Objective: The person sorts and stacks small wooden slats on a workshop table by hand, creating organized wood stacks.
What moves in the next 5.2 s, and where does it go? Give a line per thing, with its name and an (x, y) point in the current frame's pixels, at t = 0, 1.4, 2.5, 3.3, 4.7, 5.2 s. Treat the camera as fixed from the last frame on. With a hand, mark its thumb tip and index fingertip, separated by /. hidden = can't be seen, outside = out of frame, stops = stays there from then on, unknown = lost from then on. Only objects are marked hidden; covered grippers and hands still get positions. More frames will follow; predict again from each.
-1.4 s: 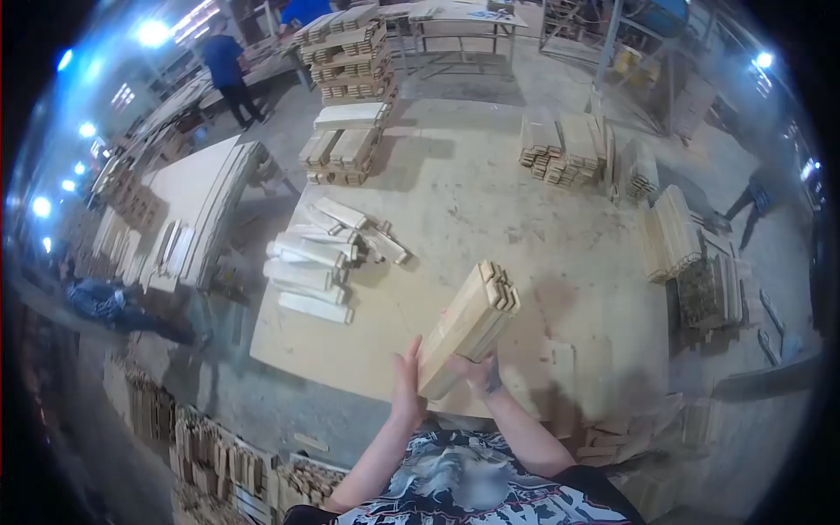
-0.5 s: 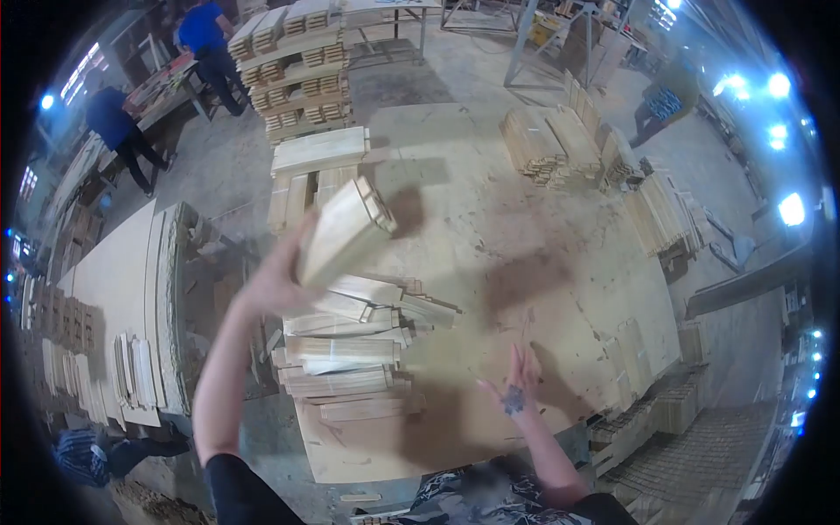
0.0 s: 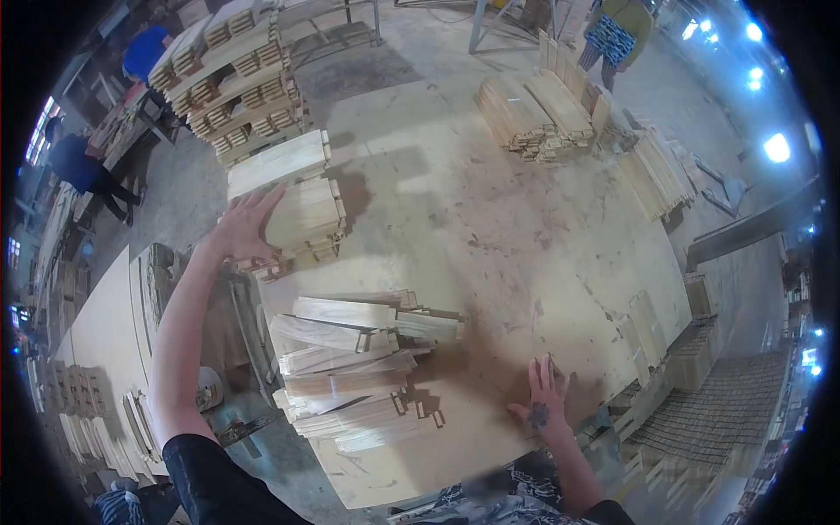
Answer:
bundle of wooden slats: (295, 213) (279, 219) stops
bundle of pale wooden slats: hidden (672, 171) (670, 188) (585, 375) (573, 384) (583, 368)
left hand: (270, 257)/(284, 181) (570, 276)/(551, 249) (670, 220)/(665, 224) (586, 394)/(570, 387) (567, 397)/(547, 400) (589, 373)/(564, 375)
right hand: (510, 409)/(536, 363) (698, 243)/(684, 244) (689, 218)/(666, 206) (613, 394)/(614, 359) (619, 368)/(616, 349) (620, 376)/(614, 366)

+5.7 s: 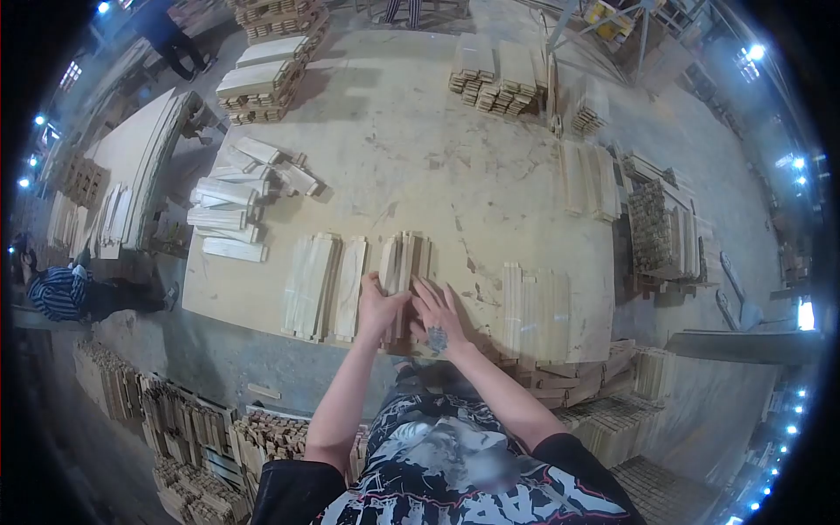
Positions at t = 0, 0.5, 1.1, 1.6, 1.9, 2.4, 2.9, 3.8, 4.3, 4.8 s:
bundle of pale wooden slats: (403, 282) (424, 298) (413, 296) (389, 291) (362, 288) (358, 288) (359, 288) (372, 291) (399, 303) (399, 303)
left hand: (407, 293)/(379, 275) (431, 314)/(414, 284) (422, 317)/(404, 294) (401, 309)/(380, 293) (372, 302)/(352, 286) (366, 307)/(343, 292) (364, 305)/(342, 291) (381, 294)/(361, 282) (349, 291)/(333, 279) (367, 312)/(349, 293)
right hand: (416, 323)/(414, 300) (447, 330)/(453, 296) (483, 339)/(509, 305) (462, 341)/(490, 305) (420, 344)/(436, 304) (446, 338)/(459, 301) (448, 335)/(460, 312) (541, 313)/(565, 300) stops

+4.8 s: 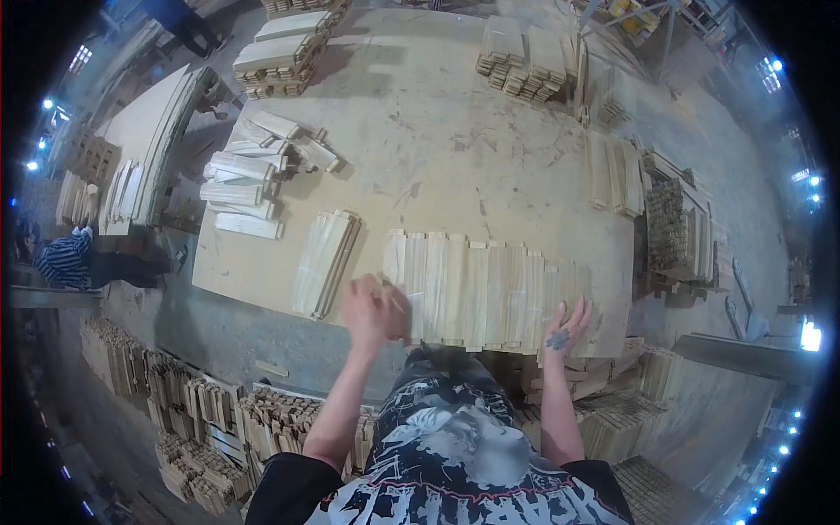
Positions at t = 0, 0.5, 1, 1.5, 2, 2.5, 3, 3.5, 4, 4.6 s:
yellowish wooden slat: (455, 287) (455, 287) (455, 287) (455, 287) (455, 287) (455, 287) (455, 287) (455, 287) (462, 294) (492, 297)
left hand: (386, 294)/(368, 274) (361, 282)/(342, 267) (336, 270)/(317, 258) (361, 284)/(343, 270) (325, 270)/(303, 257) (346, 283)/(325, 268) (336, 284)/(322, 270) (379, 325)/(370, 314) (451, 344)/(456, 347) (503, 356)/(503, 361)
right hand: (563, 305)/(584, 297) (564, 306)/(584, 297) (564, 305)/(583, 297) (566, 307)/(585, 298) (574, 308)/(592, 300) (574, 309)/(593, 301) (581, 310)/(598, 305) (605, 337)/(608, 328) (572, 367)/(564, 369) (566, 373)/(556, 376)

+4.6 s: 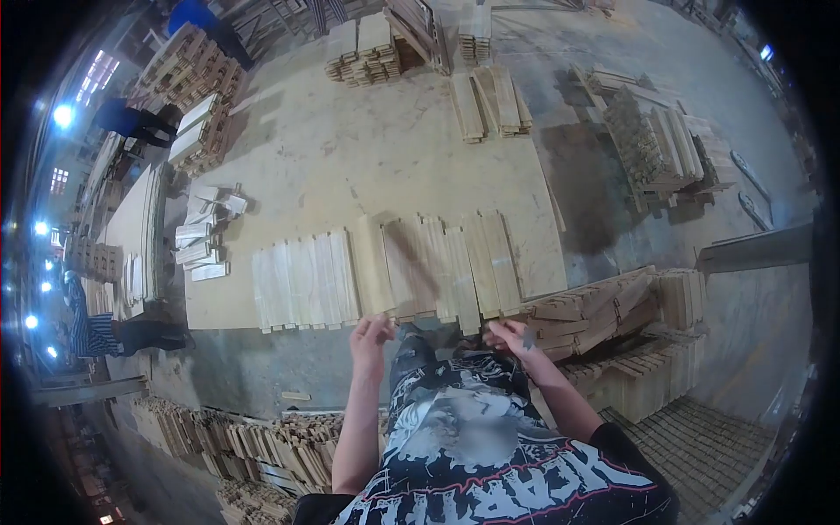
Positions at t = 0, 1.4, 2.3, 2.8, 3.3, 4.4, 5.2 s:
yellowish wooden slat: (373, 266) (499, 258) (494, 253) (478, 251) (478, 251) hidden hidden
light wooden slat: hidden hidden hidden (297, 285) (279, 278) (499, 249) (534, 243)
left hand: (382, 317)/(384, 322) (461, 337)/(467, 345) (360, 349)/(366, 348) (302, 328)/(309, 331) (279, 320)/(281, 327) (478, 311)/(482, 315) (307, 337)/(313, 338)
right hand: (492, 323)/(489, 330) (504, 283)/(512, 252) (497, 313)/(505, 262) (441, 318)/(445, 309) (364, 325)/(363, 333) (528, 294)/(528, 291) (537, 260)/(545, 241)

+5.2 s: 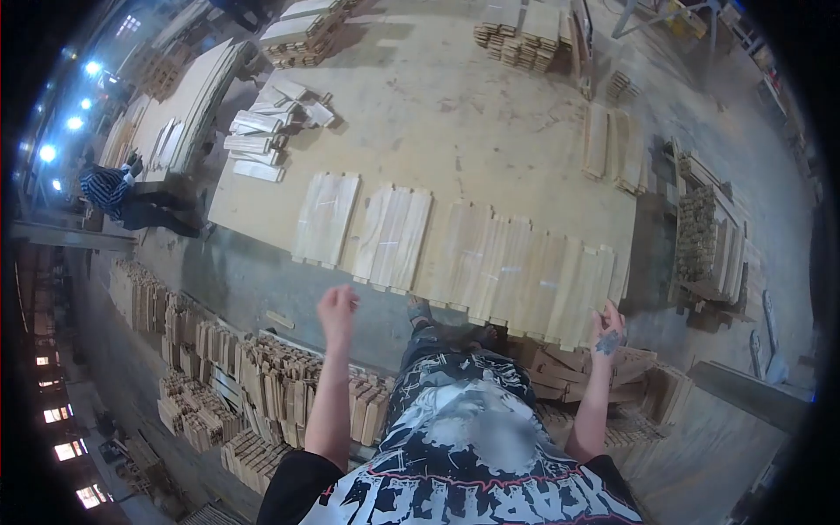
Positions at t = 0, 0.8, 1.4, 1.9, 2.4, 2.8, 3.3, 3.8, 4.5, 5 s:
bundle of pale wooden slats: (394, 239) (353, 228) (331, 221) (337, 227) stops
light wooden slat: (598, 297) (565, 287) (545, 286) (541, 280) stops
tan wooden slat: hidden hidden hidden hidden hidden hidden (412, 245) (400, 242) (355, 224) (389, 242)
left hand: (348, 288)/(353, 290) (299, 245)/(288, 230) (283, 244)/(275, 229) (400, 333)/(403, 323) (424, 334)/(428, 312) (421, 333)/(422, 317) (392, 291)/(400, 299) (385, 289)/(389, 298) (335, 270)/(343, 276) (383, 289)/(387, 297)
right hand: (594, 313)/(608, 300) (567, 295)/(580, 290) (549, 296)/(559, 289) (465, 345)/(468, 343) (452, 335)/(456, 321) (441, 331)/(443, 317) (544, 334)/(549, 328) (542, 320)/(552, 307) stops

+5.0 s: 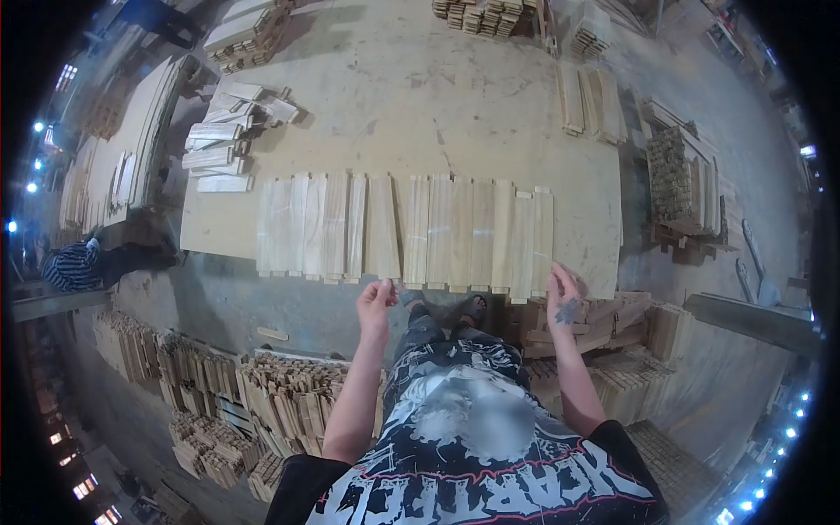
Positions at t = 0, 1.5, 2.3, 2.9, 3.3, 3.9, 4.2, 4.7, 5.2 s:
light wooden slat: (542, 241) (527, 263) (528, 263) (531, 262) (533, 261) (501, 257) (503, 260) hidden hidden
tan wooden slat: (383, 230) (400, 244) (404, 246) (404, 246) (404, 246) (399, 246) (410, 251) hidden hidden
bunch of tan wooden slats: (470, 235) (464, 248) (464, 247) (467, 240) (463, 245) (450, 243) (458, 243) (468, 247) (473, 249)
left hand: (385, 280)/(391, 288) (413, 281)/(413, 287) (451, 309)/(452, 316) (488, 273)/(475, 272) (454, 269)/(445, 270) (416, 277)/(425, 287) (438, 284)/(435, 286) (479, 305)/(435, 273) (483, 307)/(439, 266)
right hand: (552, 277)/(555, 264) (500, 294)/(503, 296) (505, 295)/(505, 293) (510, 298)/(510, 292) (515, 298)/(513, 290) (477, 300)/(487, 292) (472, 298)/(484, 282) (478, 310)/(490, 276) (490, 292)/(483, 295)

